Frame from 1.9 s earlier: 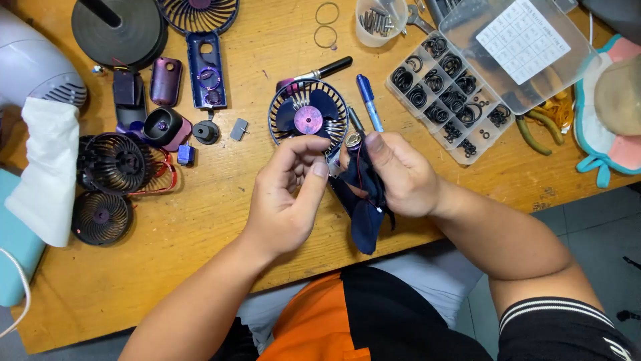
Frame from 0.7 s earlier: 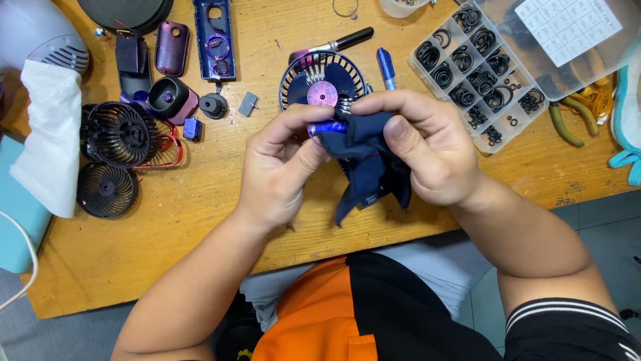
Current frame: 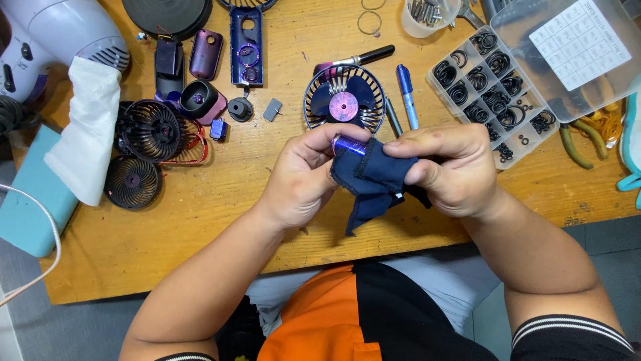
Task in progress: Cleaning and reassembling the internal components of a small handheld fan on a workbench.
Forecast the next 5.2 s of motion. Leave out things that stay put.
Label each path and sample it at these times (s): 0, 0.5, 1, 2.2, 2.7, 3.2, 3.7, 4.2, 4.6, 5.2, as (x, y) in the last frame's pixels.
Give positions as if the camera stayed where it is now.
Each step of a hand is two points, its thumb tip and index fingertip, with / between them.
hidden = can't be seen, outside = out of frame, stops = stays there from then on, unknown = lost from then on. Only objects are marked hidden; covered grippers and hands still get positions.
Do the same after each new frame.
blue cylindrical battery with wire lead: (350, 146) (351, 143) (350, 147) (360, 200) (349, 163) (337, 138) (342, 148) (344, 151) (346, 152) (343, 136)
navy cleaning cloth: (375, 178) (382, 177) (379, 177) (363, 151) (404, 139) (509, 76) (532, 77) stops
left hand: (350, 169)/(364, 136) (347, 158)/(359, 131) (349, 161)/(361, 138) (384, 182)/(367, 96) (353, 154)/(343, 89) (340, 130)/(345, 103) (342, 133)/(352, 112) (343, 132)/(355, 112) (344, 135)/(355, 116) (338, 123)/(336, 104)
right hand: (409, 174)/(393, 150) (416, 149)/(397, 140) (406, 184)/(398, 154) (388, 166)/(368, 148) (444, 134)/(432, 116) (545, 48)/(562, 20) (503, 241)/(531, 224) (456, 264)/(481, 259) (450, 250)/(473, 232) (450, 98)/(437, 89)

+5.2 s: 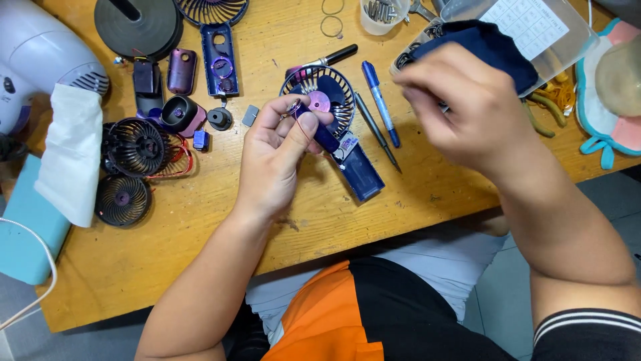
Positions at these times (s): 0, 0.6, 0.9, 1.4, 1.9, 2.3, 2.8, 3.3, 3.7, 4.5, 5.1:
blue cylindrical battery with wire lead: (319, 130) (308, 113) (300, 102) (307, 117) (296, 120) (314, 129) (339, 140) (343, 148) (342, 138) (347, 146) (354, 159)
pink-bristled brush with black handle: (325, 61) (343, 38) (372, 62) (369, 146) (404, 203) (387, 235) (427, 74) (400, 128) (413, 122) (430, 109) (420, 111)
left hand: (311, 118)/(309, 102) (293, 109)/(295, 100) (271, 93)/(288, 103) (289, 108)/(304, 109) (274, 106)/(291, 110) (302, 111)/(313, 121) (349, 150)/(356, 128) (347, 159)/(353, 136) (342, 150)/(345, 125) (351, 153)/(347, 128) (354, 165)/(356, 136)
right hand: (410, 84)/(397, 77) (364, 55)/(354, 32) (389, 73)/(389, 55) (382, 153)/(369, 137) (378, 195)/(400, 204) (364, 245)/(391, 231) (476, 68)/(449, 54) (410, 128)/(392, 119) (454, 122)/(427, 105) (461, 114)/(453, 96) (442, 96)/(428, 94)

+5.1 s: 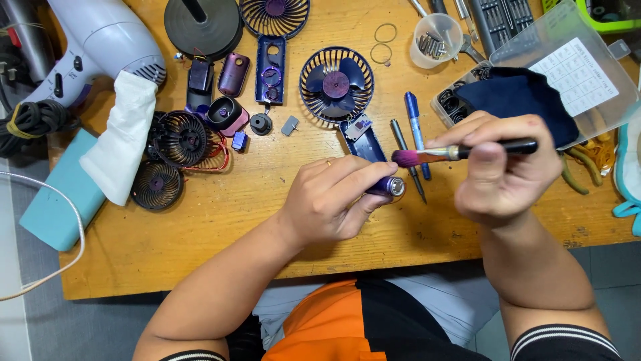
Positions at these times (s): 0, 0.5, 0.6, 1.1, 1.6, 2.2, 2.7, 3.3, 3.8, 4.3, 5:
blue cylindrical battery with wire lead: (386, 187) (383, 183) (386, 181) (381, 173) (379, 175) (379, 176) (385, 183) (383, 182) (352, 152) (360, 154) (364, 157)
pink-bristled brush with black handle: (461, 152) (466, 167) (466, 150) (472, 151) (460, 145) (449, 153) (482, 148) (485, 158) (451, 155) (421, 156) (416, 178)
left hand: (384, 192)/(392, 166) (386, 187)/(390, 164) (386, 186)/(389, 162) (378, 182)/(387, 154) (374, 183)/(387, 159) (376, 183)/(387, 163) (379, 190)/(390, 167) (377, 193)/(390, 164) (362, 152)/(357, 142) (352, 145)/(363, 113) (358, 154)/(369, 119)
right hand: (486, 142)/(470, 137) (498, 152)/(475, 152) (485, 143)/(473, 136) (518, 137)/(486, 128) (483, 120)/(460, 131) (468, 132)/(454, 139) (523, 134)/(493, 127) (521, 152)/(495, 143) (470, 177)/(470, 159) (430, 188)/(429, 165) (424, 198)/(412, 176)

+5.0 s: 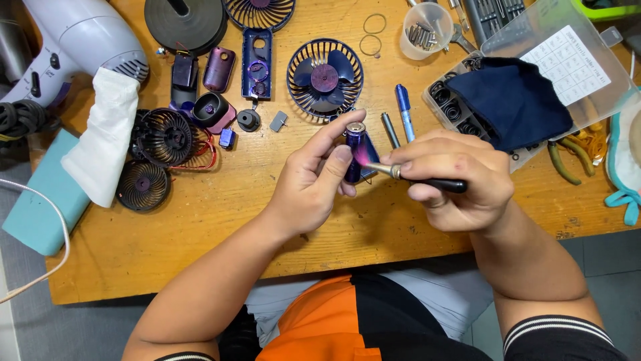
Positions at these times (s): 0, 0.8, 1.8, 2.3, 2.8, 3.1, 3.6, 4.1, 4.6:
blue cylindrical battery with wire lead: (354, 152) (358, 156) (344, 144) (343, 142) (339, 163) (354, 208) (357, 167) (356, 152) (361, 157)
pink-bristled brush with black handle: (406, 173) (406, 156) (391, 193) (383, 192) (412, 162) (449, 142) (416, 164) (446, 156) (401, 162)
left hand: (347, 150)/(358, 113) (371, 171)/(355, 148) (336, 135)/(355, 120) (332, 135)/(359, 121) (339, 149)/(376, 141) (352, 193)/(377, 140) (352, 161)/(383, 136) (361, 163)/(360, 143) (365, 161)/(352, 122)
right hand: (414, 194)/(402, 171) (401, 178)/(401, 160) (396, 217)/(390, 195) (390, 225)/(386, 201) (425, 184)/(424, 159) (477, 146)/(465, 128) (423, 175)/(420, 155) (466, 167)/(458, 147) (400, 170)/(402, 160)

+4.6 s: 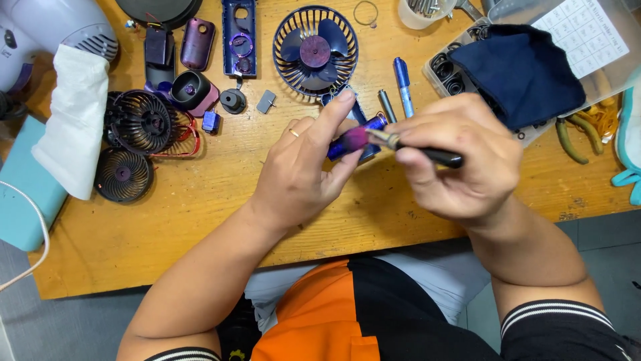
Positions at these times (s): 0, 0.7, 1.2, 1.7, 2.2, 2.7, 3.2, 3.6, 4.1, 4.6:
blue cylindrical battery with wire lead: (356, 138) (338, 122) (335, 116) (361, 154) (380, 124) (371, 144) (364, 143) (372, 140) (367, 138) (376, 157)
pink-bristled brush with black handle: (401, 144) (440, 138) (424, 115) (433, 91) stops
left hand: (361, 143)/(345, 99) (321, 118)/(343, 91) (312, 105)/(343, 96) (347, 131)/(366, 104) (361, 156)/(358, 116) (364, 156)/(368, 136) (364, 155)/(368, 136) (359, 148)/(362, 127) (352, 140)/(356, 120) (370, 159)/(373, 146)
right hand: (399, 154)/(401, 142) (456, 142)/(448, 131) (417, 89)/(424, 66) (366, 189)/(350, 123) (379, 136)/(382, 110) (371, 132)/(367, 130) (367, 133)/(362, 130) (389, 118)/(386, 119) (388, 112)/(386, 114) (367, 142)/(354, 130)

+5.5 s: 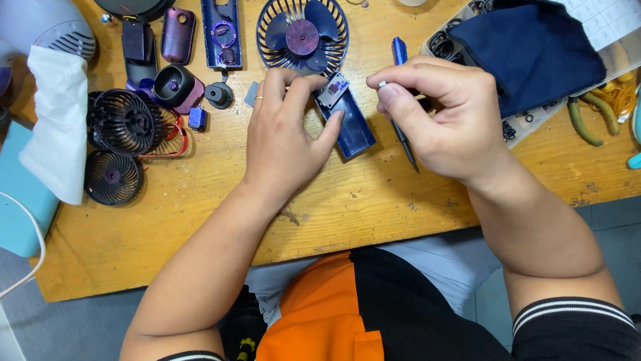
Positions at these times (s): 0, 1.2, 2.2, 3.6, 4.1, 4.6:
blue cylindrical battery with wire lead: hidden (407, 101) (384, 121) hidden (374, 124) (348, 144)
left hand: (339, 113)/(322, 82) (310, 93)/(314, 79) (320, 112)/(314, 93) (344, 134)/(349, 122) (340, 132)/(342, 127) (342, 136)/(346, 133)
right hand: (383, 87)/(370, 83) (372, 88)/(367, 81) (374, 94)/(366, 91) (355, 123)/(342, 114) (350, 128)/(349, 111) (356, 131)/(356, 111)

